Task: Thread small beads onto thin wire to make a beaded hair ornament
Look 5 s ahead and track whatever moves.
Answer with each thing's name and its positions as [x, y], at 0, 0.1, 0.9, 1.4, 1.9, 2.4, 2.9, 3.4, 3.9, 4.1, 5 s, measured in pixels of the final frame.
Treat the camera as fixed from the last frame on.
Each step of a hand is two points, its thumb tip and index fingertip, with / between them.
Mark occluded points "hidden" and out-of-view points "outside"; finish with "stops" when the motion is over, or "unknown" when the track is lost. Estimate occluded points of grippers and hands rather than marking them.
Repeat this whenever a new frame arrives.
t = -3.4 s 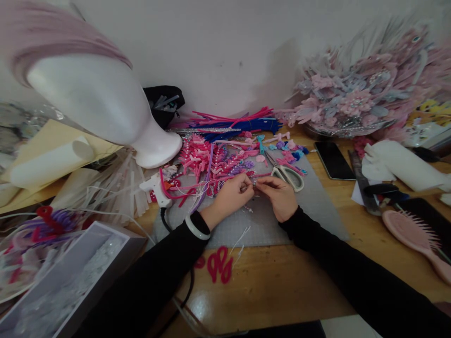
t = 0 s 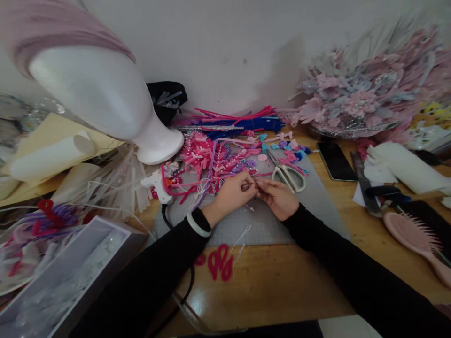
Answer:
left hand: [253, 188]/[252, 189] [252, 188]/[251, 189] [252, 188]/[251, 188] [252, 185]/[252, 186] [252, 178]/[251, 189] [253, 178]/[253, 189] [255, 179]/[254, 189] stops

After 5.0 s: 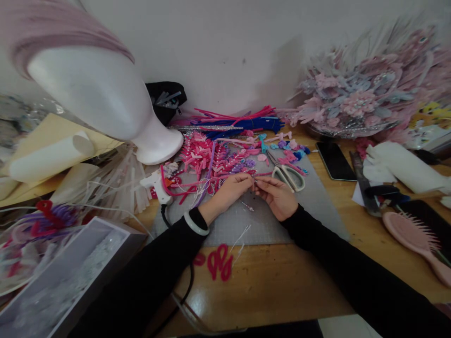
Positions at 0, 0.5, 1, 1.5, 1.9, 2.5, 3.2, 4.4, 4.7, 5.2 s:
thin silver wire with small beads: [249, 197] [250, 197] [251, 195] [252, 195] [254, 194] [259, 184] [264, 191] [264, 212] [262, 210] [263, 215]
left hand: [254, 182]/[253, 189] [256, 181]/[252, 190] [257, 182]/[253, 191] [258, 182]/[255, 193] [260, 181]/[256, 186] [258, 183]/[256, 188] [263, 197]/[258, 202] [257, 174]/[264, 188] [260, 188]/[258, 195] [267, 189]/[267, 200]
right hand: [257, 182]/[257, 179] [256, 183]/[256, 180] [256, 183]/[255, 180] [258, 182]/[257, 187] [257, 181]/[257, 187] [276, 164]/[278, 170] [283, 163]/[291, 166] [255, 189]/[252, 192] [261, 184]/[262, 191] [265, 189]/[265, 195]

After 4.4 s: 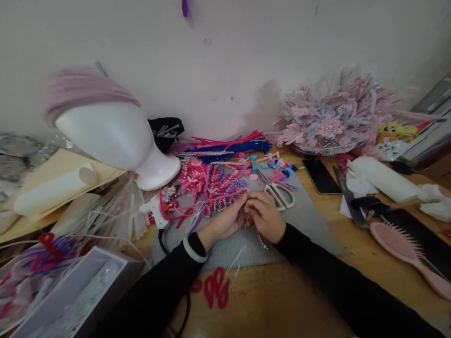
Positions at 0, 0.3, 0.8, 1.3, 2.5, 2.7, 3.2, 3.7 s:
thin silver wire with small beads: [256, 230] [255, 228] [255, 232] [241, 223] [232, 213] [231, 216] [232, 215] [236, 211]
left hand: [248, 194]/[254, 206] [251, 206]/[249, 214] [257, 208]/[258, 218] [238, 194]/[239, 200] [220, 188]/[221, 193] [221, 187]/[222, 192] [222, 186]/[222, 193] [220, 186]/[219, 191]
right hand: [247, 208]/[244, 211] [252, 203]/[253, 209] [254, 207]/[256, 213] [253, 197]/[250, 200] [252, 211]/[237, 209] [252, 214]/[236, 213] [250, 208]/[238, 204] [167, 247]/[161, 248]

